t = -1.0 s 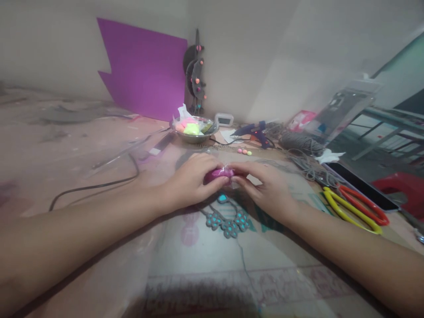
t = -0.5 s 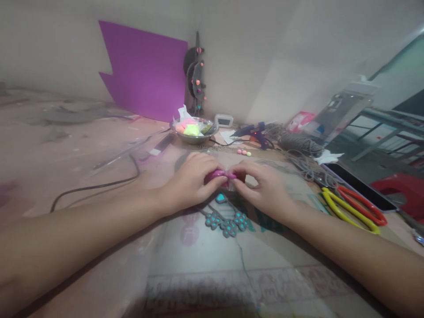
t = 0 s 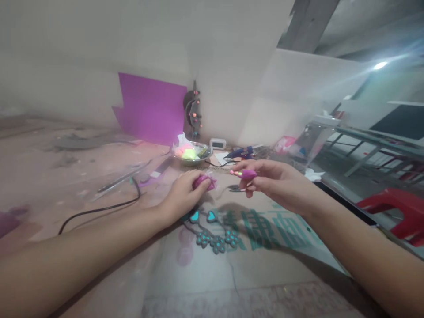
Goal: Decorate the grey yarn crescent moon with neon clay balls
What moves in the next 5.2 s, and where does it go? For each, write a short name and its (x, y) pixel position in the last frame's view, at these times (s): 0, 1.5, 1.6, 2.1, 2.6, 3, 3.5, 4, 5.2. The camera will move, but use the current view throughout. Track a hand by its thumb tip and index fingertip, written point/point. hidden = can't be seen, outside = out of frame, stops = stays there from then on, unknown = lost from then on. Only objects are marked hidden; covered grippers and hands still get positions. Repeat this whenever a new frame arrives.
clear plastic bag of magenta clay: (205, 183) (210, 191) (210, 191) (212, 191) (215, 195) (212, 193) stops
small magenta clay ball: (248, 174) hidden hidden hidden hidden (245, 206) (246, 209) (242, 207) (244, 212)
left hand: (211, 180)/(210, 186) (216, 194)/(213, 186) (217, 195)/(214, 187) (216, 195)/(219, 191) (218, 200)/(223, 195) (220, 201)/(216, 194) (220, 202)/(218, 196) (224, 204)/(221, 195) (221, 202)/(220, 196)
right hand: (248, 183)/(245, 180) (231, 201)/(217, 192) (234, 201)/(216, 195) (228, 202)/(217, 193) (227, 206)/(218, 202) (228, 204)/(220, 191) (228, 204)/(219, 199) (228, 205)/(219, 200) (227, 207)/(215, 203)

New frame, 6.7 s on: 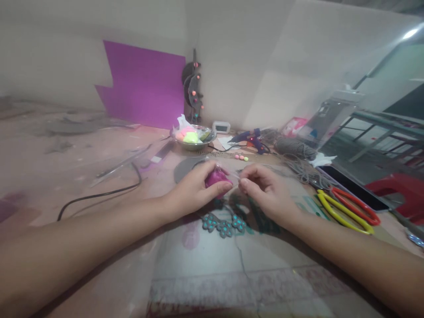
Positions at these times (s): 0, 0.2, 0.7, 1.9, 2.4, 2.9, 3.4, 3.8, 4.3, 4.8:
clear plastic bag of magenta clay: (218, 178) (217, 177) (221, 180) (222, 182) (224, 189) (229, 188) stops
left hand: (231, 183)/(225, 177) (229, 184)/(222, 173) (231, 180)/(228, 181) (230, 188)/(223, 182) (224, 178)/(223, 183) (220, 176)/(219, 178) (227, 180)/(224, 183) (224, 178)/(222, 182) (227, 182)/(224, 184) (227, 179)/(222, 180)

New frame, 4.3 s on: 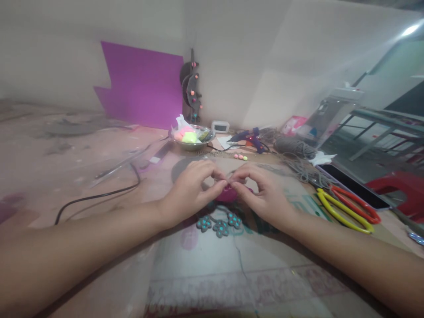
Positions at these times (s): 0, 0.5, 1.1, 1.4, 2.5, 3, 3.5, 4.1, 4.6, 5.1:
clear plastic bag of magenta clay: (227, 192) (228, 189) (225, 179) (197, 118) (188, 124) stops
small magenta clay ball: (248, 191) (248, 191) (248, 191) (248, 191) (249, 192) (254, 192) (259, 193) hidden hidden hidden
left hand: (225, 182)/(223, 184) (225, 179)/(220, 180) (226, 177)/(225, 172) (198, 120)/(195, 119) (202, 172)/(206, 173) stops
right hand: (232, 183)/(233, 183) (240, 177)/(239, 181) (245, 166)/(241, 173) (254, 156)/(248, 158) (248, 198)/(242, 189) (251, 195)/(244, 198) (259, 187)/(254, 191) (240, 216)/(223, 179) (247, 234)/(225, 185) (248, 225)/(229, 181)

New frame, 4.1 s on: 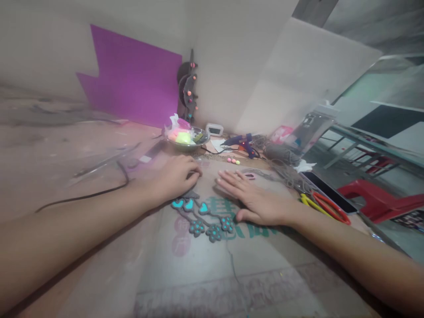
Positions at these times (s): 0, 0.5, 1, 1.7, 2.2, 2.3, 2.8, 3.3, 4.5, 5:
right hand: (233, 220)/(216, 182) (238, 237)/(219, 188) (239, 229)/(223, 184) (240, 244)/(219, 195) (234, 220)/(218, 180) (240, 233)/(222, 187) (231, 212)/(215, 172) (252, 192)/(244, 186) (255, 182)/(241, 183) (232, 217)/(213, 179)

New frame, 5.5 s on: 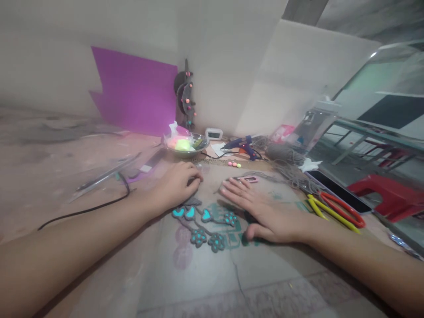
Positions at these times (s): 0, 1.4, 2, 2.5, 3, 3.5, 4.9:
small magenta clay ball: (248, 202) (248, 202) (248, 202) (249, 199) (239, 196) stops
right hand: (239, 241)/(219, 193) (227, 260)/(200, 206) (253, 182)/(244, 177) (247, 203)/(247, 199) (249, 200)/(238, 188) (232, 216)/(215, 177) (249, 183)/(242, 177)

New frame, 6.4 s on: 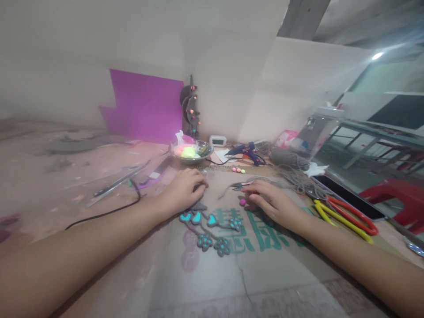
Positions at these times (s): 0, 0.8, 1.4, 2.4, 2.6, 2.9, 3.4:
small magenta clay ball: (242, 202) (244, 204) (250, 202) (258, 183) (256, 174) (227, 168) (225, 165)
grey yarn crescent moon with hanging hearts and flowers: (195, 207) (195, 207) (195, 207) (190, 215) (190, 216) stops
left hand: (203, 187)/(207, 188) (203, 187)/(207, 188) (193, 168)/(192, 171) (195, 193)/(193, 179) (195, 194)/(194, 180) (195, 194)/(195, 180) (194, 192)/(193, 184)
right hand: (250, 195)/(242, 195) (247, 199)/(242, 199) (252, 193)/(246, 190) (256, 183)/(255, 181) (253, 174)/(251, 173) (227, 168)/(226, 167) (229, 163)/(227, 166)

